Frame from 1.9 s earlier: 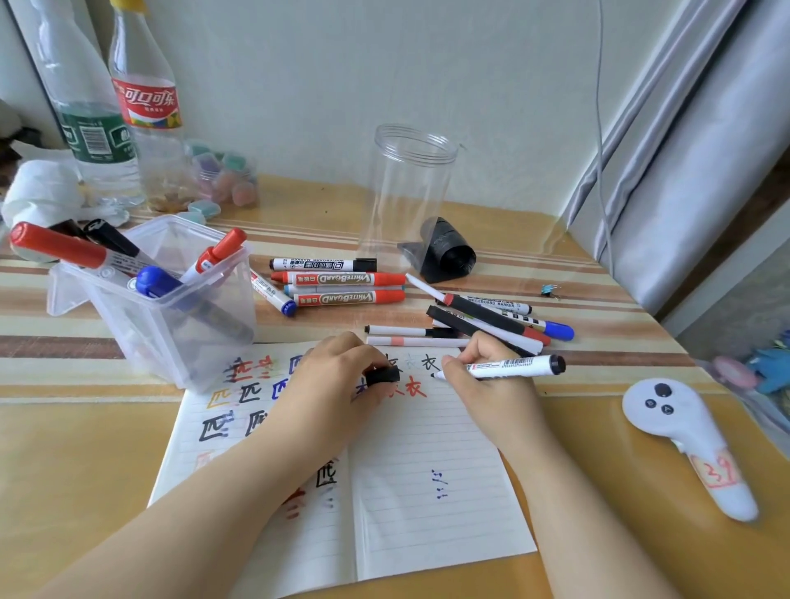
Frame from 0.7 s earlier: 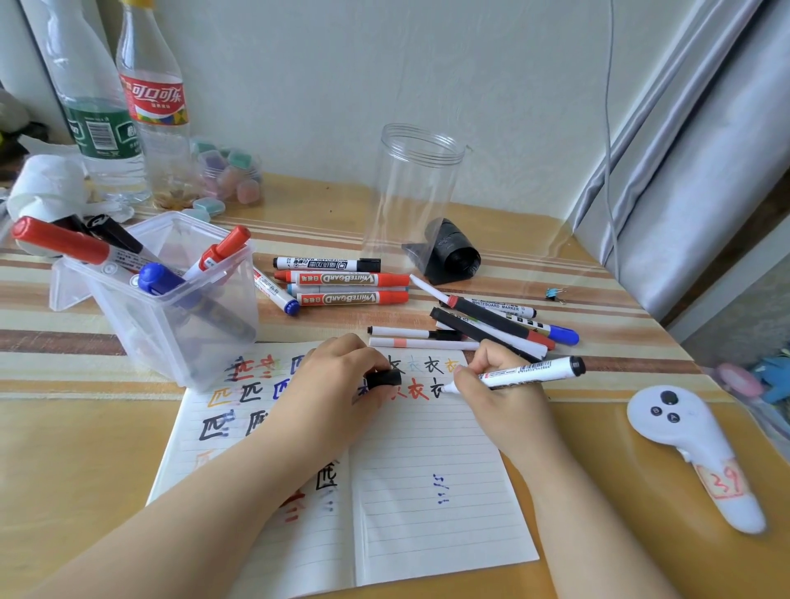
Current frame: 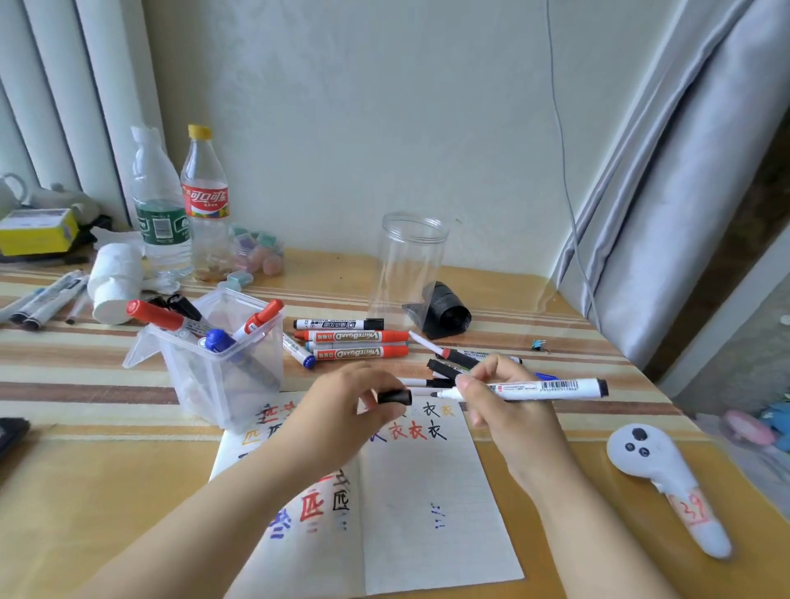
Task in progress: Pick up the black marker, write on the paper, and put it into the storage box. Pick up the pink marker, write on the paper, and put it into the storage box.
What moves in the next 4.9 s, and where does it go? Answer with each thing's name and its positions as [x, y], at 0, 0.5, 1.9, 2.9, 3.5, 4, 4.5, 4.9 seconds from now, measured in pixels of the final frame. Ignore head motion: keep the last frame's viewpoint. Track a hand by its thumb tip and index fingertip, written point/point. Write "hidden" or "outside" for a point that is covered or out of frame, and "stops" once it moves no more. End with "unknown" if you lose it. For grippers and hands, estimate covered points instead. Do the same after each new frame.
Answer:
white marker with black cap: [525, 390] [472, 394] [198, 307] [206, 304] stops
slim white marker with pink band: [425, 400] [438, 414] hidden [433, 386] hidden hidden hidden [515, 412]
left hand: [403, 401]/[412, 393] [396, 434]/[406, 440] [164, 281]/[160, 260] [346, 393]/[354, 377] [392, 409]/[385, 409] [392, 440]/[369, 456] [412, 421]/[418, 422] [432, 446]/[432, 444]
right hand: [449, 378]/[470, 396] [406, 395]/[410, 416] [361, 303]/[340, 329] [401, 380]/[402, 383] [389, 409]/[387, 397] [412, 448]/[383, 414] [475, 402]/[456, 402] [478, 391]/[468, 413]

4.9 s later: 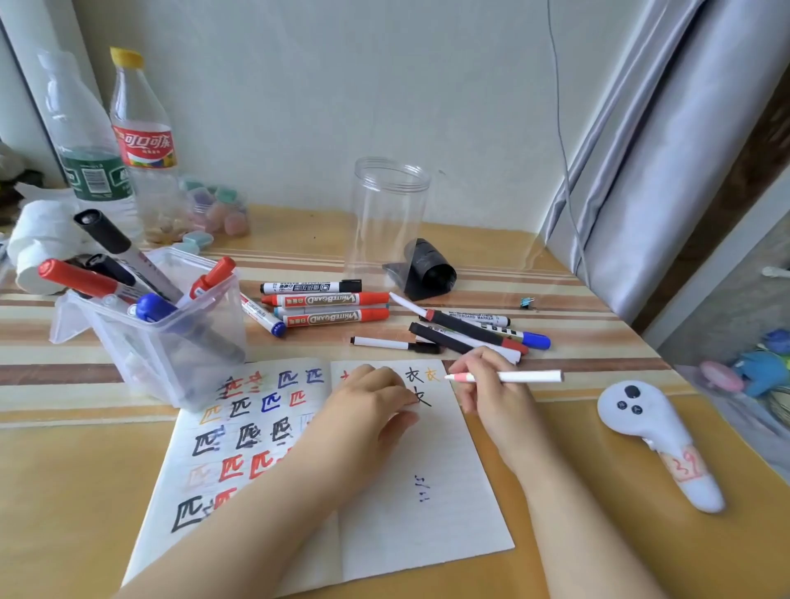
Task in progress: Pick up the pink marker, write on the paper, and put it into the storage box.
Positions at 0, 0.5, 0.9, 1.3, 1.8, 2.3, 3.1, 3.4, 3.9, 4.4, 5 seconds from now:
slim white marker with pink band: [504, 377] [488, 385] [495, 383] [490, 385] [491, 385] [520, 376] [440, 384] [385, 370] [104, 281] hidden hidden
left hand: [414, 416]/[416, 413] [413, 419]/[411, 430] [411, 421]/[413, 429] [413, 422]/[412, 430] [413, 422]/[413, 428] [407, 379]/[408, 386] [353, 418]/[349, 459] [293, 424]/[268, 454] [11, 293]/[10, 287] [77, 260]/[92, 225] [339, 357]/[346, 350]
right hand: [464, 355]/[453, 379] [442, 369]/[464, 393] [453, 371]/[475, 391] [445, 376]/[467, 398] [447, 376]/[470, 397] [462, 354]/[478, 378] [358, 371]/[407, 403] [304, 369]/[349, 397] [203, 293]/[208, 349] [310, 314]/[300, 349] [442, 321]/[440, 341]

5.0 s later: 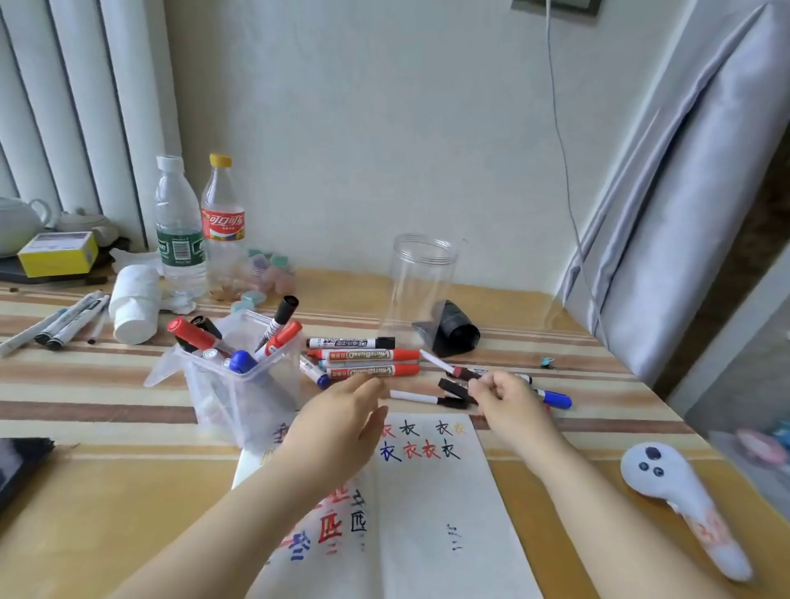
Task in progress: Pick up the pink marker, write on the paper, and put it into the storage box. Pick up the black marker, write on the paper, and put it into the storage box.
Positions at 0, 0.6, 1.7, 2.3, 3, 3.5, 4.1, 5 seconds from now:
all-black marker: [460, 392] [460, 386] [448, 500] [447, 465] [472, 437] [470, 453] [453, 459] [445, 461]
left hand: [384, 408]/[389, 402] [371, 419]/[375, 411] [391, 486]/[388, 504] [356, 447]/[339, 467] [382, 419]/[377, 416] [362, 445]/[369, 420] [364, 449]/[360, 437] [362, 452]/[359, 443]
right hand: [471, 379]/[469, 396] [465, 390]/[466, 391] [383, 511]/[377, 450] [440, 461]/[429, 404] [421, 408]/[410, 428] [416, 436]/[431, 463] [405, 447]/[431, 468] [403, 452]/[429, 472]

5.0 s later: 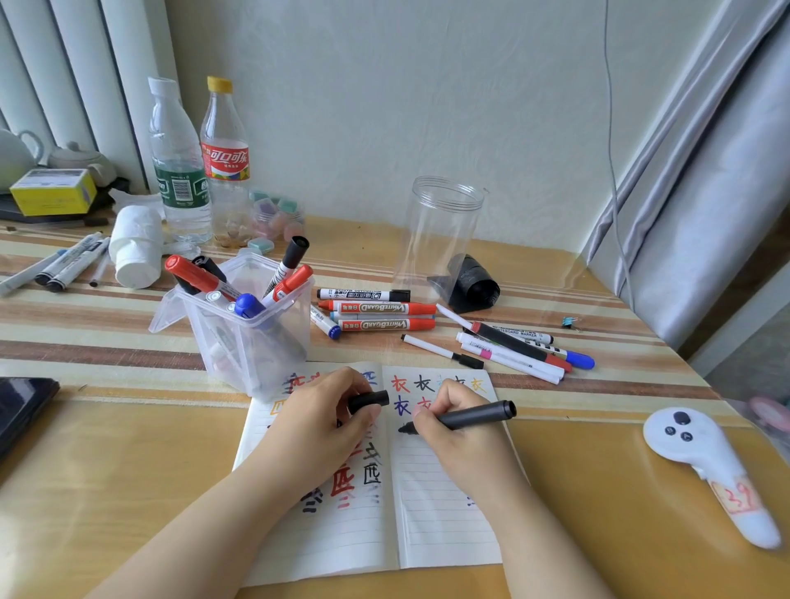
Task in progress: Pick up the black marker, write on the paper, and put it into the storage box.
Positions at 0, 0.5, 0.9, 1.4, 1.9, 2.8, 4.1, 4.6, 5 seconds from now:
all-black marker: [463, 417] [465, 420] [473, 417] [474, 419] [502, 399] [490, 432] [195, 242] [212, 247] [233, 278]
left hand: [375, 405]/[372, 396] [375, 405]/[372, 396] [374, 406]/[371, 396] [375, 405]/[372, 396] [377, 392]/[390, 379] [417, 466]/[415, 480] [175, 214]/[170, 176] [176, 210]/[158, 185] [209, 258]/[207, 243]
right hand: [417, 406]/[445, 428] [419, 411]/[447, 431] [426, 406]/[455, 429] [429, 413]/[455, 430] [445, 381]/[462, 399] [467, 408]/[504, 455] [379, 340]/[366, 370] [427, 359]/[424, 389] [422, 366]/[417, 397]

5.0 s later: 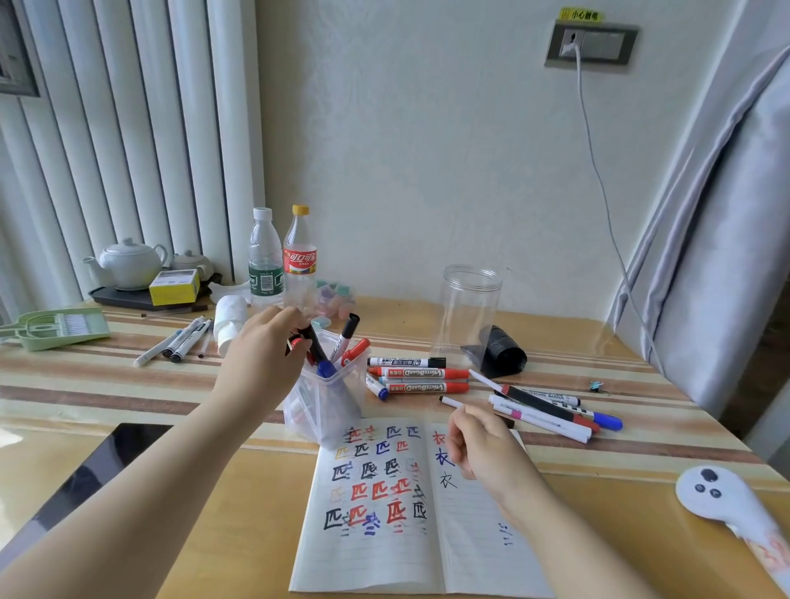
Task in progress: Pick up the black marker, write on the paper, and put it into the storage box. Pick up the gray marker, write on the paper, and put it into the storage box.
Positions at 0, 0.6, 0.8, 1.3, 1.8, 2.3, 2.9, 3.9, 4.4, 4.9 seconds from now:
dark gray marker with red ends: [544, 406] [544, 406] [540, 401] [534, 371] [493, 420] [472, 450] [444, 491] [527, 443] [526, 461] [523, 465]
left hand: [301, 336]/[300, 325] [431, 402]/[435, 402] [432, 418]/[445, 406] [434, 415]/[440, 406] [461, 437]/[458, 447] [433, 480]/[422, 494] [424, 477]/[412, 499] [423, 468]/[423, 449] [418, 463]/[420, 461] [414, 477]/[419, 465]
right hand: [456, 417]/[453, 442] [521, 411]/[512, 426] [539, 400]/[536, 393] [529, 373]/[530, 371] [510, 411]/[497, 411] [429, 522]/[433, 494] [414, 493]/[422, 420] [487, 426]/[491, 446] [480, 451]/[502, 471] [477, 457]/[500, 476]

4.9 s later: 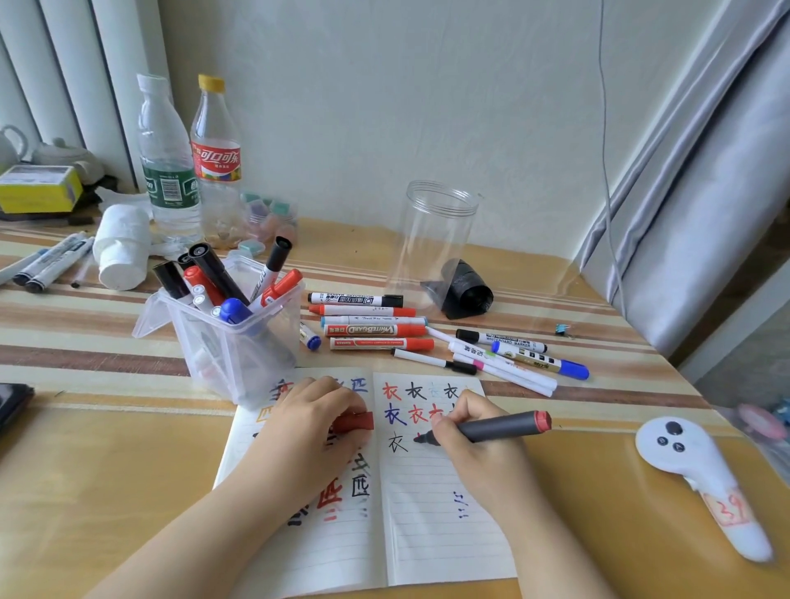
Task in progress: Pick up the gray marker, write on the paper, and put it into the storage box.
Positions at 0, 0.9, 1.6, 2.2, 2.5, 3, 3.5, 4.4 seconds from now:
dark gray marker with red ends: [489, 430] [491, 431] [499, 429] [512, 407] [476, 409] [448, 387] [340, 356] [201, 231]
left hand: [357, 442]/[364, 427] [358, 441]/[362, 427] [355, 440]/[362, 416] [386, 424]/[395, 423] [388, 449]/[398, 459] [376, 409]/[379, 413] [281, 382]/[279, 369] [168, 200]/[178, 192]
right hand: [434, 416]/[460, 439] [440, 426]/[466, 447] [452, 426]/[479, 444] [432, 396]/[451, 413] [386, 423]/[414, 437] [405, 364]/[428, 404] [330, 334]/[304, 371] [431, 321]/[414, 355]

